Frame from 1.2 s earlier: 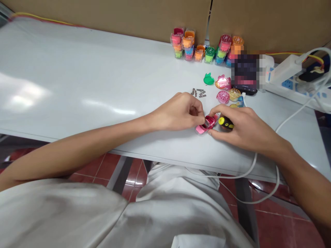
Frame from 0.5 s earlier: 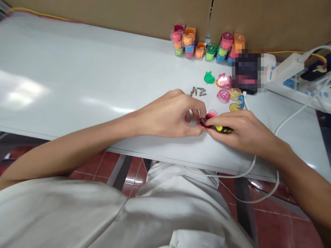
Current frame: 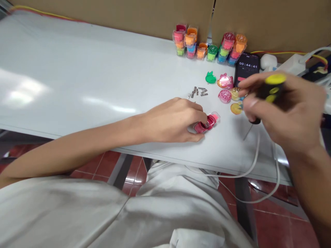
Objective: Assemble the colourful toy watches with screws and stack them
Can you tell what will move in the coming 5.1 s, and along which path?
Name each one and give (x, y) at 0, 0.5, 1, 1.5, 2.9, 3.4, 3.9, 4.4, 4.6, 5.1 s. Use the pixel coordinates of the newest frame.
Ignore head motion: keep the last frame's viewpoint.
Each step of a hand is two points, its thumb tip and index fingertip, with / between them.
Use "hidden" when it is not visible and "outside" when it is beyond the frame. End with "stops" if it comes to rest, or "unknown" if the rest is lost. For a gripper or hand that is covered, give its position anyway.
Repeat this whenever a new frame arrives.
black and yellow screwdriver: (266, 96) (259, 87) (237, 92) (241, 91) (271, 81) (259, 95) (245, 104) (241, 105) (241, 108) (264, 93)
pink toy watch body: (206, 123) (201, 123) (196, 118) (195, 119) (195, 119) (195, 119) (196, 118) (195, 118) (198, 121) (208, 126)
left hand: (200, 133)/(203, 130) (193, 129)/(198, 129) (190, 120)/(186, 113) (191, 105)/(195, 104) (197, 98)/(203, 96) (202, 106)/(208, 102) (191, 127)/(195, 121) (189, 128)/(195, 122) (191, 129)/(199, 125) (201, 132)/(200, 134)
right hand: (242, 104)/(239, 88) (270, 71)/(258, 72) (241, 93)/(238, 83) (249, 90)/(244, 80) (271, 91)/(283, 56) (253, 102)/(271, 70) (238, 109)/(251, 81) (232, 111)/(247, 82) (224, 121)/(263, 74) (249, 101)/(289, 54)

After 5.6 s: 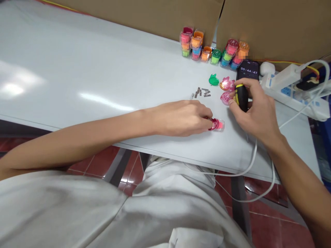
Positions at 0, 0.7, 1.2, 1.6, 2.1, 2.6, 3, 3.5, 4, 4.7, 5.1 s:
black and yellow screwdriver: (242, 99) (237, 113) (238, 112) (241, 114) (234, 123) (242, 114) (232, 117) (230, 120) (230, 120) (234, 116) (233, 116)
pink toy watch body: (215, 125) (210, 122) (205, 121) (205, 121) (205, 121) (205, 121) (205, 118) (205, 119) (205, 119) (206, 120) (206, 123)
translucent pink round watch lid: (227, 99) (219, 114) (218, 113) (216, 113) (213, 116) (216, 112) (211, 115) (206, 117) (206, 118) (207, 119) (207, 122)
left hand: (206, 127)/(205, 130) (219, 123)/(218, 112) (218, 117)/(216, 109) (215, 117)/(216, 111) (214, 124)/(217, 117) (216, 127)/(224, 110) (211, 125)/(220, 116) (206, 123)/(214, 119) (205, 124)/(211, 119) (198, 126)/(202, 125) (200, 132)/(206, 123)
right hand: (230, 103)/(234, 84) (219, 118)/(226, 96) (220, 117)/(230, 94) (220, 119)/(233, 95) (219, 123)/(220, 112) (226, 114)/(231, 100) (216, 119)/(219, 108) (216, 127)/(214, 117) (216, 126)/(215, 119) (221, 120)/(218, 113) (220, 122)/(219, 113)

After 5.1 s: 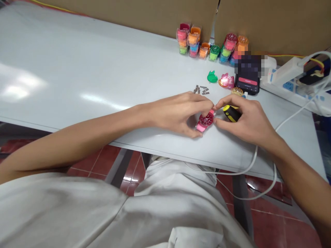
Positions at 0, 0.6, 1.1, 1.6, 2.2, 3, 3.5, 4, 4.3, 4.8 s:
black and yellow screwdriver: (232, 114) (229, 121) (230, 116) (225, 115) (222, 117) (242, 156) (243, 127) (245, 90) (246, 58) (242, 60)
pink toy watch body: (205, 121) (204, 124) (204, 122) (210, 84) (213, 46) stops
translucent pink round watch lid: (206, 120) (203, 121) (204, 121) (211, 82) (214, 43) stops
orange toy watch body: (204, 50) (204, 50) (204, 50) (204, 50) (203, 50) (201, 50) (198, 58) (196, 108) stops
left hand: (200, 130)/(205, 121) (211, 138)/(203, 114) (194, 133)/(210, 122) (208, 102)/(209, 82) (214, 57)/(212, 45) (204, 59)/(202, 51) (197, 68)/(198, 59) (184, 116)/(192, 114) (183, 95)/(188, 94) (191, 93)/(197, 91)
right hand: (219, 120)/(218, 110) (213, 139)/(210, 115) (219, 123)/(213, 114) (218, 119)/(216, 109) (217, 121)/(213, 117) (201, 242)/(191, 232) (202, 143)/(184, 137) unknown

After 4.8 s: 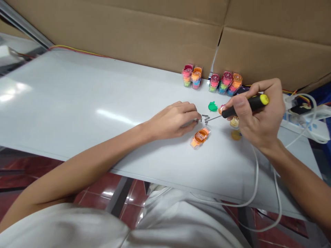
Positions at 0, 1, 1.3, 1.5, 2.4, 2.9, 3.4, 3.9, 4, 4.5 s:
black and yellow screwdriver: (239, 108) (245, 134) (232, 144) (228, 160) (230, 155) (230, 157) (230, 153) (229, 152) (229, 152) (236, 150)
orange toy watch body: (200, 137) (200, 137) (200, 137) (200, 137) (210, 149) (211, 153) (211, 156) (211, 158) (211, 158) (213, 155)
small metal strip: hidden hidden (211, 146) (212, 149) (209, 144) (209, 150) (209, 155) (209, 157) (209, 157) hidden
left hand: (196, 124)/(201, 121) (202, 140)/(207, 144) (201, 153)/(201, 159) (200, 155)/(202, 161) (204, 148)/(208, 143) (206, 151)/(207, 148) (207, 156)/(207, 149) (208, 160)/(208, 151) (208, 160)/(208, 151) (205, 158)/(210, 157)
right hand: (234, 100)/(246, 98) (251, 120)/(258, 123) (230, 129)/(236, 131) (219, 140)/(217, 143) (213, 141)/(214, 144) (212, 147)/(214, 149) (211, 152)/(215, 153) (214, 155)/(216, 154) (214, 155)/(215, 154) (221, 140)/(220, 135)

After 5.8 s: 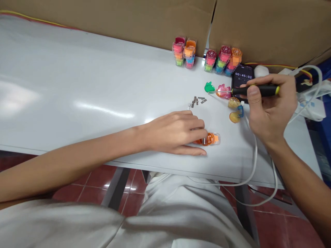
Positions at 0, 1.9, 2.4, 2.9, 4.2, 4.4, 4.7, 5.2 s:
black and yellow screwdriver: (248, 91) hidden hidden (249, 135) (279, 93) (276, 91) (291, 87) (278, 92)
orange toy watch body: (208, 139) (205, 139) (205, 139) (204, 139) (206, 127) (207, 123) (207, 124) (206, 129)
left hand: (205, 154)/(201, 140) (203, 144)/(212, 138) (197, 147)/(205, 141) (198, 144)/(202, 142) (196, 133)/(200, 132) (196, 128)/(200, 126) (197, 128)/(202, 125) (201, 136)/(206, 128)

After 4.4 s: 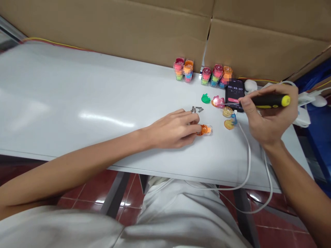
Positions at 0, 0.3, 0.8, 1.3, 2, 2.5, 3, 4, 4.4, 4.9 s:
black and yellow screwdriver: (259, 102) (270, 98) (260, 102) (253, 106) (256, 113) (251, 116) (245, 118) (218, 134) stops
orange toy watch body: (204, 130) (204, 130) (203, 135) (210, 135) (210, 135) (210, 135) (210, 135) (206, 140) (205, 131) (201, 131)
translucent yellow round watch lid: (228, 112) (228, 112) (228, 112) (206, 123) (205, 123) (205, 123) (206, 123) (201, 130) stops
left hand: (194, 134)/(198, 133) (196, 134)/(200, 131) (199, 141)/(203, 134) (211, 130)/(217, 127) (210, 124)/(213, 129) (208, 129)/(212, 129) (210, 127)/(217, 128) (205, 138)/(209, 132) (204, 135)/(210, 130) (202, 136)/(207, 130)
right hand: (242, 102)/(261, 93) (253, 96)/(272, 87) (244, 100)/(261, 94) (240, 104)/(253, 98) (239, 110)/(253, 103) (233, 117)/(245, 109) (228, 122)/(233, 115) (213, 141)/(208, 129) (214, 136)/(208, 122) (210, 135)/(211, 129)

